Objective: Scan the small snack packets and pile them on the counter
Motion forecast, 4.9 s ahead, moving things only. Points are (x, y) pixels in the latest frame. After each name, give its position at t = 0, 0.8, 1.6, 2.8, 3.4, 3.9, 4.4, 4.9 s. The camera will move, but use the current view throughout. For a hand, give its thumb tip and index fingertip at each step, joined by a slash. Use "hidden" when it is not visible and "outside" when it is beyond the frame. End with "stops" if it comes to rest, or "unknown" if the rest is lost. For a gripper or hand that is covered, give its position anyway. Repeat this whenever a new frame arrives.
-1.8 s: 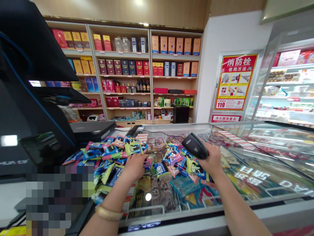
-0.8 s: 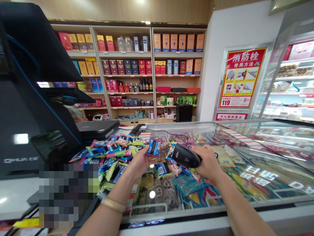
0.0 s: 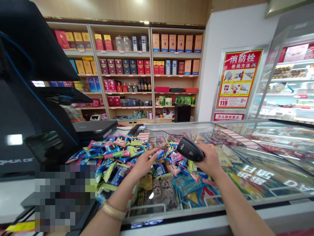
black barcode scanner: (190, 150) (197, 144) (197, 146) (190, 152) (195, 147) (194, 147) (191, 149) (190, 149)
blue snack packet: hidden hidden (146, 143) (156, 145) hidden hidden hidden hidden
bunch of green and blue snack packets: (111, 176) (111, 176) (111, 176) (111, 176) (111, 176) (112, 177) (116, 170) (124, 158)
left hand: (160, 156)/(160, 150) (150, 153)/(153, 144) (148, 145)/(148, 141) (156, 149)/(157, 143) (169, 161)/(172, 157) (120, 183)/(116, 160) (117, 183)/(123, 166) (125, 171)/(132, 154)
right hand: (194, 156)/(191, 150) (201, 152)/(199, 145) (199, 152)/(198, 146) (192, 157)/(190, 151) (198, 153)/(197, 146) (196, 153)/(195, 146) (194, 154)/(192, 148) (194, 154)/(192, 148)

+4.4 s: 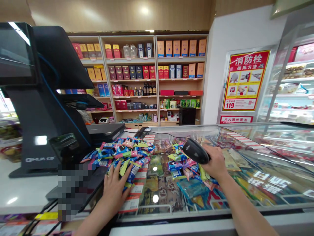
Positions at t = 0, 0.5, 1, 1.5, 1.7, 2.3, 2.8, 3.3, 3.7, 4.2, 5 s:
black barcode scanner: (196, 151) (195, 151) (194, 152) (195, 152) (195, 152) (190, 158) (201, 148) (202, 148) (202, 148) (201, 148) (190, 159)
green and blue snack packet: hidden hidden (133, 155) (158, 140) (163, 146) (160, 148) (172, 150) (184, 158) (184, 158) (184, 158) hidden
blue snack packet: hidden hidden hidden hidden hidden hidden hidden hidden hidden (136, 148) (161, 146)
bunch of green and blue snack packets: (126, 169) (132, 159) (130, 155) (127, 164) stops
left hand: (126, 182)/(130, 166) (132, 171)/(139, 156) (135, 155)/(137, 152) (152, 139)/(154, 140) (158, 145)/(158, 142) (163, 152)/(161, 142) (169, 156)/(168, 143) (174, 161)/(176, 148) (144, 159)/(139, 153) (140, 148)/(139, 152) (157, 149)/(155, 154)
right hand: (199, 157)/(197, 150) (199, 157)/(197, 150) (198, 157)/(196, 151) (198, 157)/(196, 151) (198, 158)/(196, 152) (193, 162)/(192, 157) (202, 154)/(202, 149) (203, 154)/(204, 148) (203, 155)/(204, 148) (203, 154)/(204, 151) (194, 163)/(191, 157)

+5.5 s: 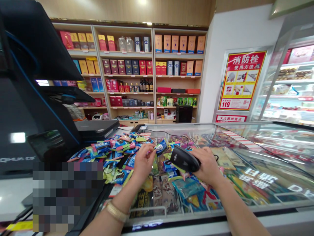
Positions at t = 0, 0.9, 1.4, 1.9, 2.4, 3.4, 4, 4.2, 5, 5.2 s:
black barcode scanner: (185, 159) (202, 145) (200, 145) (200, 146) (188, 158) (202, 144) (200, 144) (198, 145) (195, 147) (195, 148)
blue and pink snack packet: hidden hidden hidden (132, 146) (154, 150) (168, 152) hidden hidden hidden hidden
bunch of green and blue snack packets: (117, 170) (117, 170) (117, 170) (117, 170) (117, 170) (117, 170) (117, 170) (117, 170) (125, 174) (135, 160)
left hand: (154, 150)/(154, 155) (173, 162)/(180, 152) (139, 157)/(133, 149) (140, 161)/(134, 150) (154, 155)/(154, 143) (167, 156)/(167, 144) (168, 161)/(168, 145) (142, 170)/(141, 152) (119, 180)/(127, 167) (131, 166)/(136, 155)
right hand: (189, 164)/(186, 158) (202, 152)/(203, 147) (201, 153)/(203, 149) (200, 153)/(201, 149) (191, 162)/(188, 155) (203, 152)/(203, 145) (201, 152)/(202, 146) (199, 153)/(200, 145) (198, 153)/(198, 146) (197, 154)/(197, 146)

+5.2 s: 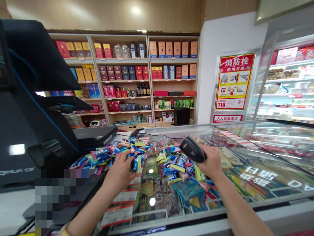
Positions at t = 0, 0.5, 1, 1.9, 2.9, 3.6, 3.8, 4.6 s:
black barcode scanner: (193, 149) (185, 143) (173, 145) (179, 142) (185, 137) (179, 143) (174, 148) (172, 149)
green and blue snack packet: hidden hidden (145, 148) (152, 148) hidden hidden hidden hidden
green and blue snack packet: hidden hidden hidden hidden (146, 166) (150, 151) stops
left hand: (131, 171)/(136, 160) (140, 154)/(139, 146) (149, 150)/(146, 143) (150, 153)/(153, 144) (144, 175)/(144, 158) (148, 150)/(147, 151) (146, 150)/(147, 150) (149, 151)/(146, 153)
right hand: (195, 155)/(194, 148) (189, 149)/(187, 141) (178, 151)/(175, 144) (182, 148)/(180, 141) (188, 143)/(188, 138) (182, 149)/(180, 143) (179, 154)/(176, 149) (178, 155)/(173, 148)

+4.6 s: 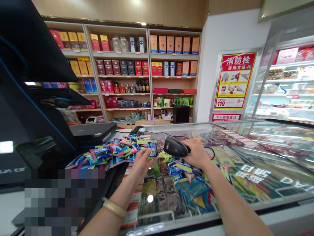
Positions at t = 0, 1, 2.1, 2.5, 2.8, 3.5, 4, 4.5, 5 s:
black barcode scanner: (176, 147) (184, 138) (175, 151) (170, 156) (171, 155) (189, 135) (188, 136) stops
pink and blue snack packet: hidden hidden (140, 153) (143, 153) (144, 154) (173, 161) (174, 168) stops
left hand: (152, 149)/(149, 151) (146, 161)/(144, 157) (137, 144)/(134, 145) (140, 146)/(138, 145) (141, 148)/(139, 144) (170, 163)/(163, 159) (163, 158)/(164, 153) (129, 152)/(122, 142) (132, 143)/(132, 144)
right hand: (182, 153)/(178, 146) (188, 145)/(187, 138) (180, 157)/(176, 151) (176, 162)/(173, 157) (176, 161)/(173, 156) (191, 143)/(191, 136) (190, 143)/(190, 137) stops

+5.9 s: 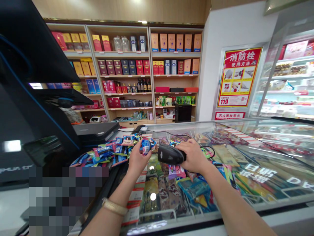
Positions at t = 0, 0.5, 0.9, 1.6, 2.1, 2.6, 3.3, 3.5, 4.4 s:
black barcode scanner: (171, 155) (182, 141) (194, 132) (191, 133) (191, 134) (184, 141) (179, 146) (179, 146) (198, 129)
blue and pink snack packet: (146, 146) (147, 144) (173, 142) hidden hidden hidden hidden hidden hidden
green and blue snack packet: hidden hidden hidden hidden (142, 135) (145, 137) (157, 141) (157, 141) (188, 151)
left hand: (151, 151)/(146, 141) (153, 148)/(149, 139) (170, 146)/(177, 136) (145, 150)/(147, 147) (141, 141)/(140, 132) (149, 139)/(140, 134) (158, 140)/(153, 138) (157, 140)/(153, 139) (177, 154)/(182, 153)
right hand: (178, 160)/(174, 154) (187, 147)/(184, 140) (196, 139)/(196, 133) (194, 140)/(194, 134) (194, 140)/(193, 135) (189, 147)/(186, 139) (185, 152)/(180, 146) (184, 152)/(180, 145) (198, 136)/(200, 133)

